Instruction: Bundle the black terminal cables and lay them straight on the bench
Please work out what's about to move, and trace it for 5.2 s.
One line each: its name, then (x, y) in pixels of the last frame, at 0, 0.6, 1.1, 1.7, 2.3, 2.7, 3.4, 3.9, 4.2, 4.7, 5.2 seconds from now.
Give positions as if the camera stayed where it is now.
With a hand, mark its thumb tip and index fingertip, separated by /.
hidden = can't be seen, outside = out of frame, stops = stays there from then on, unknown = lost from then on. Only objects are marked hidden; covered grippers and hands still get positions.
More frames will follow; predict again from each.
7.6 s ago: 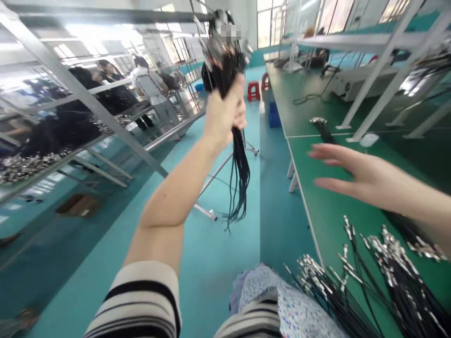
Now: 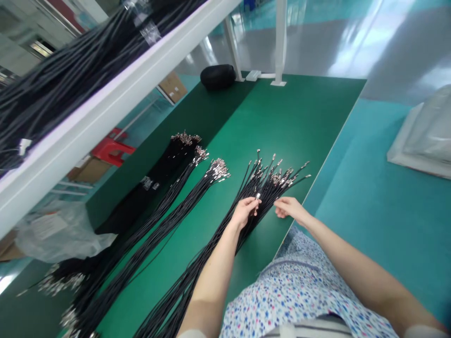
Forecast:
small bunch of black terminal cables: hidden hidden hidden hidden (288, 222) (284, 225) (284, 223) (289, 235) (288, 230) (286, 222) (289, 221)
left hand: (259, 201)/(261, 203) (262, 197)/(258, 201) (250, 195)/(249, 200) (278, 217)/(276, 219) (268, 206)/(265, 203) (267, 206)/(265, 205) (274, 214)/(275, 218) (273, 204)/(270, 200) (272, 202)/(270, 205) (274, 204)/(274, 209) (282, 204)/(284, 210)
right hand: (273, 203)/(275, 205) (256, 195)/(261, 200) (268, 181)/(269, 187) (288, 185)/(282, 182) (296, 198)/(292, 200) (290, 194)/(287, 195) (285, 188)/(282, 195) (300, 198)/(309, 210) (293, 194)/(288, 201) (283, 194)/(279, 191) (287, 193)/(279, 196)

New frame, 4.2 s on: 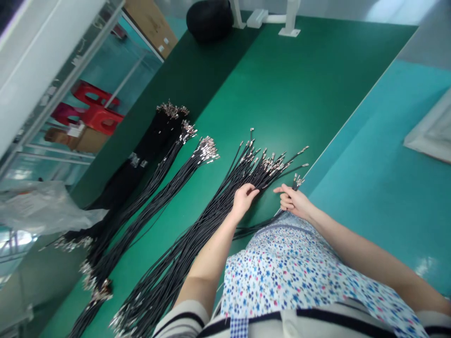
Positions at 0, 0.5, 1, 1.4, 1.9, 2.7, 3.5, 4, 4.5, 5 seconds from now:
small bunch of black terminal cables: (269, 222) (268, 215) (271, 214) (266, 225) (272, 227) (271, 222) (269, 228) (270, 231) (267, 229) (266, 227)
left hand: (258, 191)/(256, 193) (259, 194)/(259, 198) (267, 196)/(269, 201) (258, 200)/(261, 215) (256, 189)/(257, 192) (265, 201)/(268, 200) (269, 184)/(269, 182) (271, 212)/(270, 211) (249, 192)/(245, 189) (248, 178)/(250, 180)
right hand: (281, 185)/(276, 191) (269, 186)/(266, 181) (273, 185)/(265, 186) (276, 191)/(273, 198) (286, 203)/(281, 209) (276, 196)/(270, 189) (275, 197)/(273, 202) (276, 209)/(268, 199) (285, 204)/(284, 210) (278, 198)/(275, 201)

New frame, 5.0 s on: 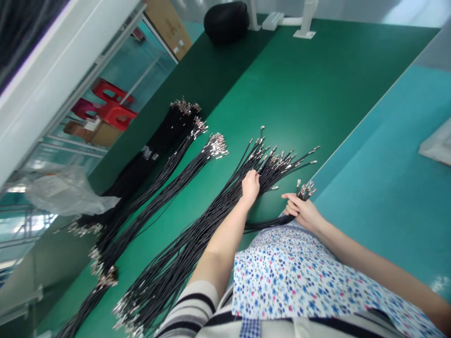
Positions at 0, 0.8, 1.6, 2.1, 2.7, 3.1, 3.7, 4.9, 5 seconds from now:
small bunch of black terminal cables: (275, 222) (278, 225) (277, 222) (275, 222) (278, 221) (277, 224) (275, 222) (283, 225) (285, 223)
left hand: (257, 174)/(259, 176) (272, 177)/(273, 176) (261, 182)/(259, 179) (265, 191)/(262, 190) (277, 209)/(275, 214) (283, 213)/(279, 213) (260, 182)/(258, 183) (284, 223)/(282, 228) (286, 225)/(284, 230)
right hand: (288, 193)/(284, 196) (291, 198)/(286, 197) (291, 194)/(288, 195) (290, 194)/(285, 191) (293, 194)/(287, 191) (291, 201)/(288, 200) (290, 193)/(287, 194) (291, 203)/(293, 207) (294, 201)/(295, 208)

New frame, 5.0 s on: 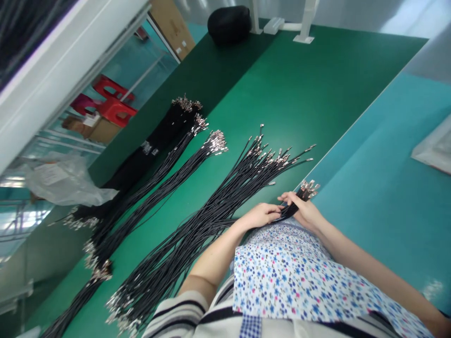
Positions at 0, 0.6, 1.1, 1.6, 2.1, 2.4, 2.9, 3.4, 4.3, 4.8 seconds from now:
left hand: (282, 217)/(280, 222) (263, 188)/(265, 186) (283, 185)/(282, 184) (282, 167)/(280, 168) (276, 170)/(274, 173) (297, 195)/(296, 193) (270, 179)/(268, 179) (278, 195)/(276, 199) (268, 220)/(265, 224) (272, 185)/(265, 178)
right hand: (290, 194)/(291, 202) (286, 186)/(284, 191) (286, 188)/(284, 191) (288, 188)/(285, 191) (288, 190)/(285, 189) (286, 196)/(290, 197) (289, 187)/(289, 194) (283, 184)/(280, 183) (286, 193)/(286, 194) (285, 188)/(292, 199)

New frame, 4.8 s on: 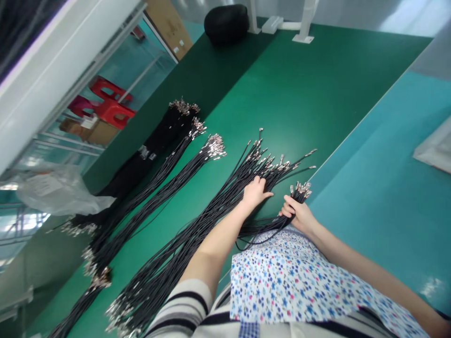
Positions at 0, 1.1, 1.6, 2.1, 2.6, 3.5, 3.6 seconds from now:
small bunch of black terminal cables: (273, 223) (280, 230) (279, 226) (275, 224) (279, 228) (276, 222) (276, 222)
left hand: (272, 192)/(264, 184) (285, 223)/(280, 229) (268, 190)/(263, 185) (262, 183)/(261, 183) (282, 216)/(279, 216) (269, 181)/(268, 183) (267, 183)/(267, 184)
right hand: (284, 197)/(292, 208) (287, 208)/(289, 206) (291, 202)/(290, 203) (288, 199)/(289, 201) (288, 202)/(286, 198) (289, 198)/(287, 199) (288, 198)/(287, 199)

